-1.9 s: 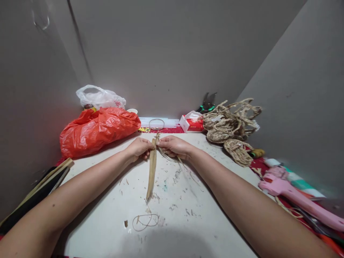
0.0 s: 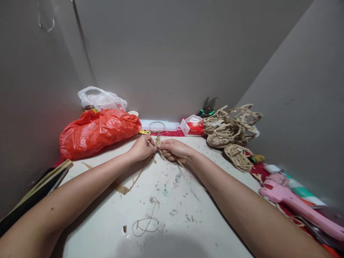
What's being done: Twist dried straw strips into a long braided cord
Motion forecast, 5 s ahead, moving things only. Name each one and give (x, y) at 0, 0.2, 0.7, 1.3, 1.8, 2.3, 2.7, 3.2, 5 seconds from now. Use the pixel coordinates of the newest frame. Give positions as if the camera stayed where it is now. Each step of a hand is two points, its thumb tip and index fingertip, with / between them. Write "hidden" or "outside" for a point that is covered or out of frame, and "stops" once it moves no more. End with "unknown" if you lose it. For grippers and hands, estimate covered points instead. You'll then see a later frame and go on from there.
left hand: (158, 150)/(155, 147) (152, 147)/(151, 146) (158, 146)/(154, 148) (158, 147)/(156, 148) (155, 146)/(155, 148) unknown
right hand: (157, 147)/(161, 149) (157, 148)/(158, 150) (157, 148)/(158, 151) (159, 149)/(162, 150) (162, 146)/(166, 147) (157, 148)/(161, 152) (157, 151)/(162, 155) (159, 150)/(163, 153) (151, 159)/(154, 165)

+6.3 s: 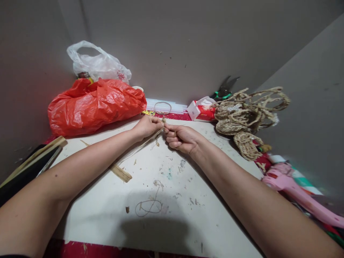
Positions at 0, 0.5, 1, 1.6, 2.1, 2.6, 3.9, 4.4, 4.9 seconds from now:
wide dried straw strip: (114, 168) (114, 168) (114, 168) (114, 168) (114, 168) (114, 168) (114, 168) (114, 168) (122, 170)
left hand: (165, 126)/(165, 129) (164, 124)/(162, 131) (165, 134)/(164, 128) (164, 127)/(165, 131) (166, 129)/(166, 134) (168, 131)/(164, 135) (162, 132)/(160, 135) stops
right hand: (164, 126)/(169, 130) (163, 127)/(166, 129) (163, 129)/(173, 130) (168, 129)/(171, 129) (165, 132)/(168, 135) (163, 133)/(165, 137) (121, 175)/(129, 175) (162, 142)/(164, 143) (141, 172)/(143, 173)

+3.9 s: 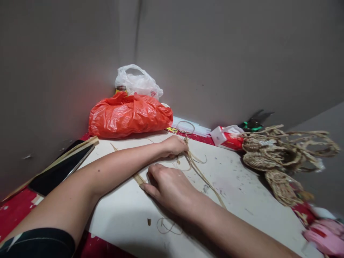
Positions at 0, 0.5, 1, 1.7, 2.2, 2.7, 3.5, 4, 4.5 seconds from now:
wide dried straw strip: (138, 178) (138, 178) (148, 178) (176, 184) (172, 172) (179, 171) (180, 194) (201, 172) (163, 183)
right hand: (148, 183)/(153, 185) (197, 161)/(197, 162) (165, 184)/(167, 187) (207, 181)/(206, 180) (193, 165)/(192, 159) (192, 157)/(198, 164) (185, 162)/(192, 168) (236, 140)/(242, 151) (212, 158)/(214, 165)

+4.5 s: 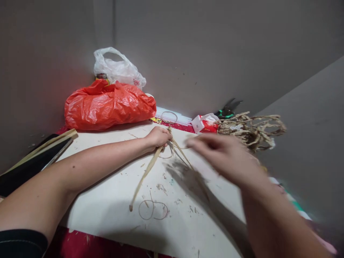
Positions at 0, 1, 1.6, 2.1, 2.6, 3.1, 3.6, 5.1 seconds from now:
wide dried straw strip: (146, 172) (140, 170) (139, 168) (136, 166) (136, 167) (136, 168) (136, 168) (133, 167)
left hand: (172, 137)/(172, 140) (174, 135)/(172, 137) (174, 134)/(169, 132) (175, 136)/(175, 139) (175, 135)/(176, 138) (175, 136)/(172, 137) (176, 135)/(176, 138) (175, 137)/(174, 141)
right hand: (187, 143)/(190, 150) (176, 133)/(180, 138) (174, 134)/(179, 140) (177, 137)/(180, 142) (187, 136)/(185, 143) (180, 141)/(182, 144) (184, 138)/(183, 139) (177, 141)/(176, 146)

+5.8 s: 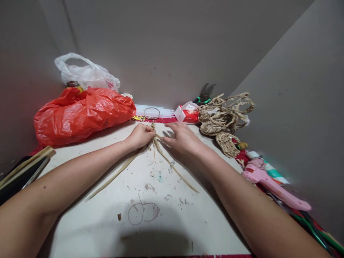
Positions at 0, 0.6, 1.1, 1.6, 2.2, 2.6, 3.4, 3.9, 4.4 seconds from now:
left hand: (156, 134)/(155, 139) (156, 134)/(155, 138) (155, 136)/(151, 140) (158, 135)/(155, 140) (157, 135)/(153, 140) (155, 137)/(152, 140) (157, 134)/(155, 140) (154, 139)/(156, 144) (161, 141)/(160, 144)
right hand: (163, 136)/(163, 127) (159, 139)/(159, 143) (158, 139)/(161, 147) (157, 139)/(157, 142) (156, 140)/(154, 146) (150, 145)/(152, 155) (156, 132)/(164, 141) (155, 135)/(161, 139) (156, 137)/(164, 137)

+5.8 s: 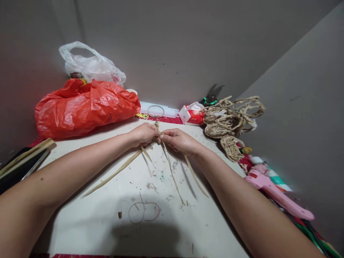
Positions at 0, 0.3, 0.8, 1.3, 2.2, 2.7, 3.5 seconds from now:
right hand: (159, 138)/(161, 142) (164, 134)/(165, 139) (182, 123)/(176, 124) (165, 132)/(171, 133) (164, 133)/(167, 134) (162, 134)/(167, 133) (164, 139)/(161, 139)

